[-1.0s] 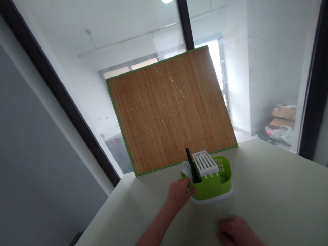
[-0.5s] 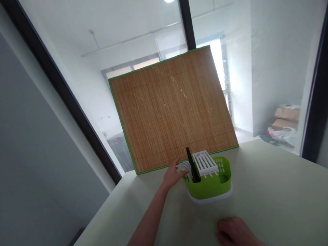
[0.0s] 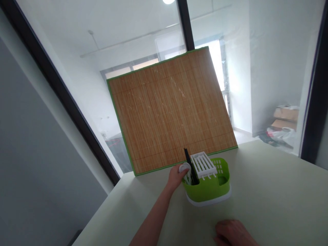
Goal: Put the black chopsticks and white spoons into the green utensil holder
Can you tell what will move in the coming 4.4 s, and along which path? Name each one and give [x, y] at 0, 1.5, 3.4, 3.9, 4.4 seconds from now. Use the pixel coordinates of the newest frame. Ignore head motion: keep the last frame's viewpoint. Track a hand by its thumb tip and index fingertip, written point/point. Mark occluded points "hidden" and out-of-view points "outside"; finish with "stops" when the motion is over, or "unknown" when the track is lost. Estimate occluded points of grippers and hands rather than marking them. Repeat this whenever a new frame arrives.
bunch of white spoons: [186, 172] [188, 170] outside outside outside
left hand: [188, 169]/[187, 171] [190, 169]/[190, 170] [116, 230]/[105, 226] [178, 167]/[178, 167] [188, 152]/[190, 161]

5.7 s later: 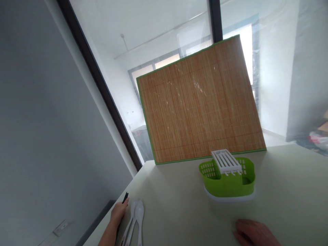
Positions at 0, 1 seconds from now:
black chopsticks: [124, 202] [124, 219]
left hand: [131, 198]/[127, 207] [186, 181]/[187, 175]

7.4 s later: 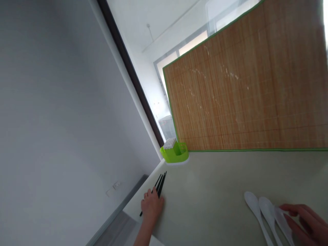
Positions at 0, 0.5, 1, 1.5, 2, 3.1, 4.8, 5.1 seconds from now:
green utensil holder: [175, 153] [175, 153] [175, 153] [175, 153] [175, 153] [175, 153] [197, 150] [238, 151]
black chopsticks: [156, 191] [157, 192] [159, 186] [216, 205] hidden [240, 217] [238, 214] [238, 214]
left hand: [161, 197]/[155, 188] [156, 197]/[154, 194] [157, 192]/[158, 191] [218, 207]/[216, 195] unknown

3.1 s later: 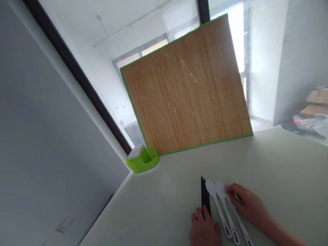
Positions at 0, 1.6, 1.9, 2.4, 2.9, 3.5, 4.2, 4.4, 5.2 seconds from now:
green utensil holder: [143, 162] [167, 154] [200, 148] [217, 154] [218, 155] [214, 162] [218, 164] stops
left hand: [213, 225]/[204, 206] [163, 142]/[156, 138] [195, 135]/[187, 129] [222, 145]/[209, 141] [207, 151]/[200, 145] [204, 163]/[200, 163] [207, 215]/[200, 209] [204, 212]/[201, 209] [200, 207]/[203, 211]
right hand: [231, 195]/[229, 196] [230, 189]/[224, 185] [233, 189]/[226, 185] [235, 189]/[229, 186] [235, 187]/[231, 186] [234, 188]/[231, 188] [234, 190]/[232, 191] stops

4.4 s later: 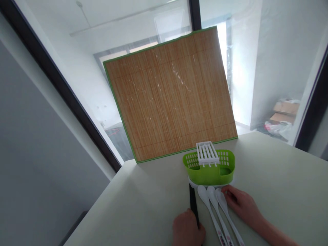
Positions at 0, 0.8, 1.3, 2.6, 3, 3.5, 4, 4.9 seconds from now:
pair of black chopsticks: [193, 208] [194, 208] [173, 191] [176, 196] [168, 145] [193, 148] [195, 151] [192, 154]
left hand: [196, 223]/[193, 220] [192, 218]/[195, 221] [175, 193]/[176, 196] [175, 195]/[177, 190] [168, 144]/[167, 139] [193, 149]/[194, 150] [194, 150]/[194, 151] [179, 153]/[179, 151]
right hand: [226, 194]/[223, 195] [225, 196]/[222, 196] [221, 197]/[216, 196] [182, 207]/[180, 207] [211, 189]/[206, 190] [222, 193]/[216, 192] stops

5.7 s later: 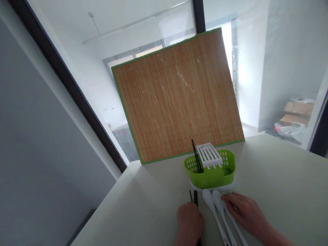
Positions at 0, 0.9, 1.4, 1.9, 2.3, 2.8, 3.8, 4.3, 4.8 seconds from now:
pair of black chopsticks: [193, 208] [189, 218] [189, 201] [190, 200] [179, 187] [188, 151] [195, 156] stops
left hand: [196, 214]/[196, 212] [187, 208]/[189, 210] [188, 198]/[188, 201] [189, 197]/[190, 196] [178, 187]/[180, 184] [186, 145]/[185, 145] [195, 153]/[193, 155] [189, 197]/[191, 196] [183, 230]/[187, 222]
right hand: [228, 202]/[222, 201] [227, 202]/[222, 201] [196, 220]/[196, 219] [194, 212]/[194, 215] [205, 208]/[199, 208] [218, 205]/[213, 206] [214, 208]/[212, 211] [213, 211]/[211, 215] [214, 211]/[210, 215]

